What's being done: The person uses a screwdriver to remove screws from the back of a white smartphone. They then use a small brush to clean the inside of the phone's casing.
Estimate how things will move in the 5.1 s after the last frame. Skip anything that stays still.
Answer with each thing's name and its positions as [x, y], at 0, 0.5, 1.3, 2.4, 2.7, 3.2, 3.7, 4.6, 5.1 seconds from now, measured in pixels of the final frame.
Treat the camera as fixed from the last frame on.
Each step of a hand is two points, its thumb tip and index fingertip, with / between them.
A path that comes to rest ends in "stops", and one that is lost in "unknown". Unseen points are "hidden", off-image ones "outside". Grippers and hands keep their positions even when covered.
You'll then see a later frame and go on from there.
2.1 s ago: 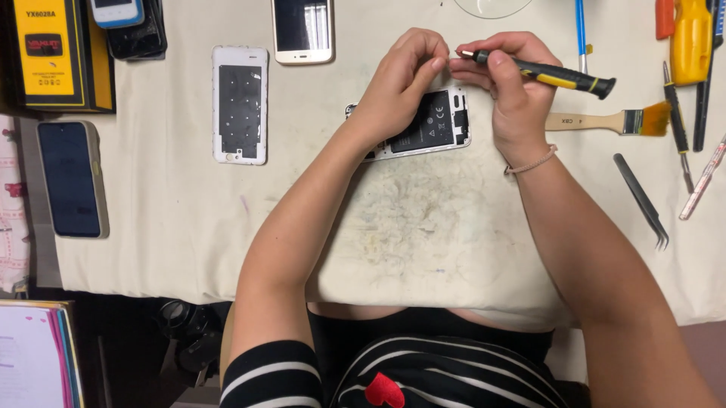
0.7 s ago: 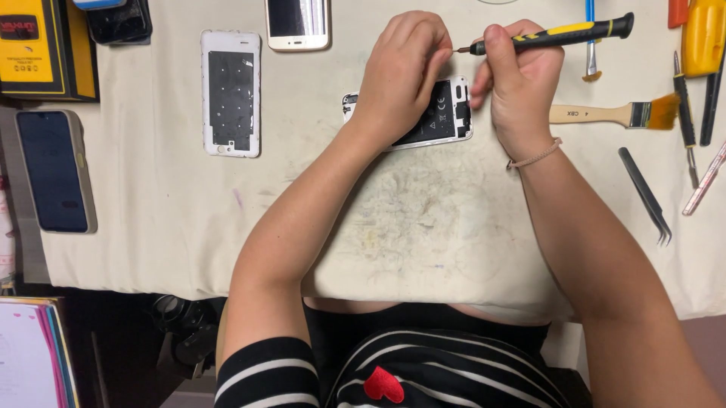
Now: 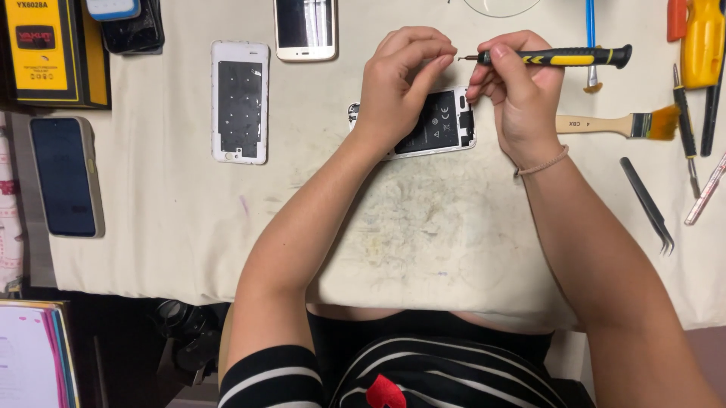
black and yellow precision screwdriver: [549, 57] [528, 62] [529, 62] [525, 61] [529, 58] [528, 44] [487, 35] [518, 46] [536, 72]
tiny screw: [458, 58] [461, 55] [463, 56] [457, 58] [458, 58] [459, 56] [455, 55] [461, 74] [459, 112]
left hand: [445, 57]/[453, 57] [431, 50]/[439, 48] [448, 69]/[459, 58] [447, 61]/[453, 61] [437, 67]/[450, 60] [428, 68]/[455, 58] [437, 64]/[457, 58] [431, 62]/[449, 53] [432, 61]/[449, 57]
right hand: [494, 44]/[484, 51] [489, 47]/[489, 43] [488, 56]/[478, 51] [484, 55]/[476, 52] [487, 54]/[479, 52] [483, 47]/[477, 48] [472, 30]/[474, 67] [496, 40]/[488, 57] [487, 81]/[485, 97]

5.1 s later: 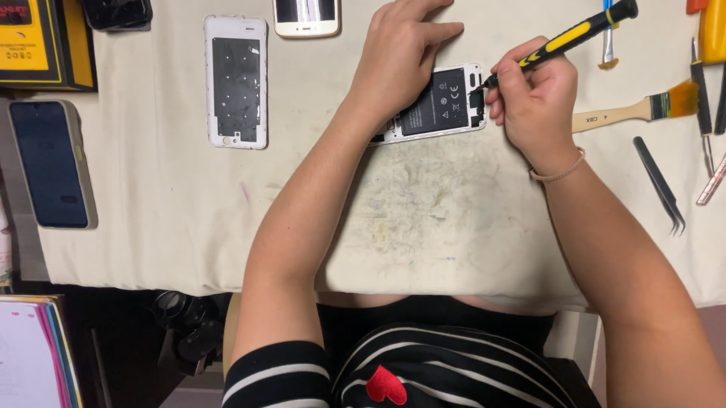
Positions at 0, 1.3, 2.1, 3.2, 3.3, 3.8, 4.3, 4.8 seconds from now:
left hand: [444, 36]/[462, 31] [504, 57]/[546, 53] [527, 84]/[560, 71] [520, 52]/[553, 53] [510, 48]/[546, 47] [514, 52]/[544, 51] [513, 54]/[548, 56] [516, 68]/[551, 41]
right hand: [504, 57]/[500, 75] [483, 81]/[492, 58] [499, 64]/[499, 72] [483, 75]/[500, 52] [489, 81]/[487, 80] [484, 79]/[492, 81] [484, 79]/[496, 67] [499, 66]/[506, 80]

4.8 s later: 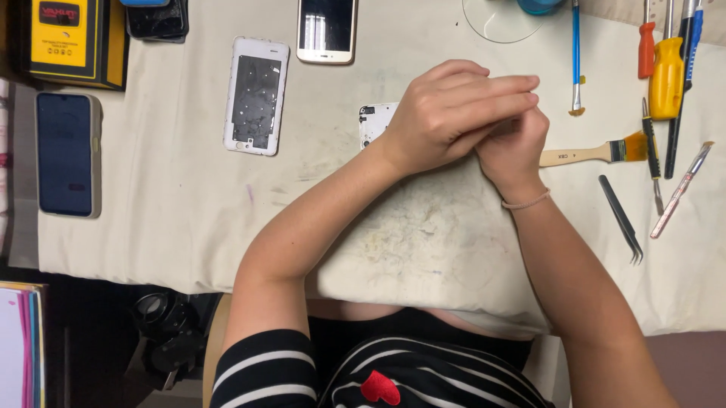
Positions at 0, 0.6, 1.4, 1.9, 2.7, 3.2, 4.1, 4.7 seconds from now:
black and yellow precision screwdriver: hidden [532, 92] [568, 94] [581, 106] [573, 107] [567, 108] [581, 103] [545, 98]
white smartphone with exposed battery: [377, 121] [377, 121] [377, 121] [377, 121] [377, 121] [377, 121] [377, 121] [423, 87]
left hand: [500, 105]/[528, 86] [440, 24]/[446, 30] [473, 62]/[463, 68] [475, 78]/[484, 85] [481, 80]/[490, 87] [479, 81]/[489, 87] [461, 68]/[472, 74] [436, 117]/[441, 68]
right hand: [486, 106]/[492, 118] [508, 76]/[510, 64] [528, 79]/[531, 78] [541, 90]/[543, 87] [530, 89]/[534, 86] [520, 89]/[529, 87] [544, 81]/[544, 89] [500, 88]/[507, 95]

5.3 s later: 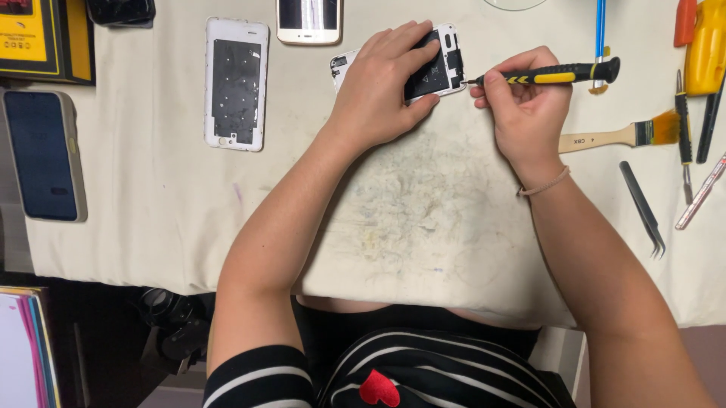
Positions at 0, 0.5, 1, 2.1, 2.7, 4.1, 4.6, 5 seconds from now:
black and yellow precision screwdriver: [542, 76] [498, 39] hidden hidden hidden [503, 43] [520, 94] [509, 104]
white smartphone with exposed battery: [413, 67] [365, 92] stops
white phone back cover with black lining: [236, 84] [236, 84] [236, 84] [236, 84] [236, 84] [236, 84] [232, 64] [221, 87]
wide wooden-handled brush: [619, 136] [619, 136] [619, 136] [619, 136] [619, 136] [619, 136] [619, 136] [611, 155]
left hand: [434, 100]/[439, 48] [487, 63]/[503, 0] [503, 35]/[535, 35] [495, 35]/[525, 31] [510, 43]/[521, 43] [516, 65]/[527, 7] [267, 85]/[202, 57] [242, 73]/[230, 54]
right hand: [489, 69]/[498, 75] [466, 66]/[465, 67] [469, 58]/[491, 35] [472, 67]/[477, 60] [473, 69]/[478, 64] [476, 62]/[493, 63] [500, 112]/[533, 73] [564, 168]/[618, 157]

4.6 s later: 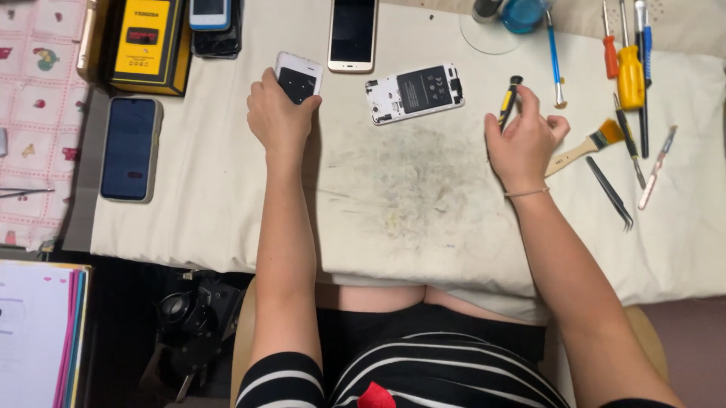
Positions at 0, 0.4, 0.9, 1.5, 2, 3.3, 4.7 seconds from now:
white phone back cover with black lining: [295, 86] [295, 92] [354, 113] [343, 108] [329, 84] [348, 114] [348, 117]
small brush with clear pink handle: [658, 168] [658, 168] [656, 165] [555, 141] [476, 120] [389, 112] [381, 125]
wide wooden-handled brush: [583, 148] [581, 153] [550, 166] stops
left hand: [318, 102]/[274, 79] [315, 78]/[304, 70] [290, 72]/[368, 70] [298, 78]/[346, 59] [336, 109]/[316, 76] [321, 83]/[361, 69] [328, 93]/[364, 72]
right hand: [495, 118]/[516, 90] [547, 162]/[585, 149] [630, 180]/[653, 173] [565, 144]/[571, 141] [464, 116]/[466, 123] [391, 118]/[391, 107] [385, 129]/[374, 119]

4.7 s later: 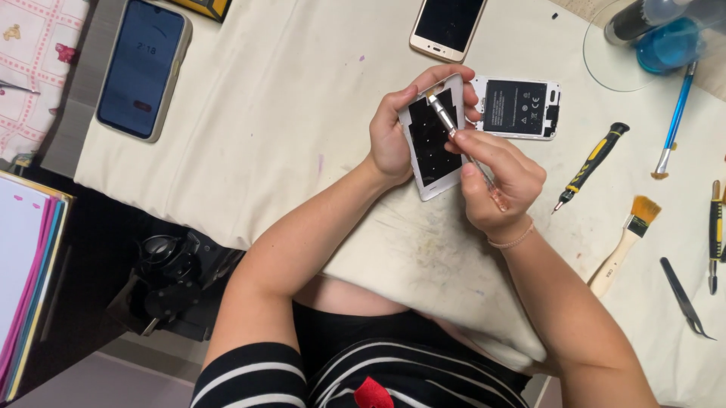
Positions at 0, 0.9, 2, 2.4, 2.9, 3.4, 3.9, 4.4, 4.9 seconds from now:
small brush with clear pink handle: [466, 152] [452, 161] [462, 168] [469, 160] [480, 156] [490, 150] [497, 147] [493, 149] [481, 158]
left hand: [414, 90]/[469, 76] [421, 83]/[479, 83] [422, 85]/[474, 95] [421, 85]/[473, 94] [422, 85]/[474, 93] [421, 85]/[473, 93] [420, 85]/[478, 90] [418, 85]/[474, 88] [417, 85]/[470, 88]
right hand: [471, 160]/[459, 141] [455, 169]/[441, 149] [466, 169]/[451, 152] [473, 164]/[459, 146] [484, 157]/[473, 138] [491, 154]/[480, 136] [494, 156]/[486, 133] [496, 153]/[485, 135] [485, 161]/[472, 143]

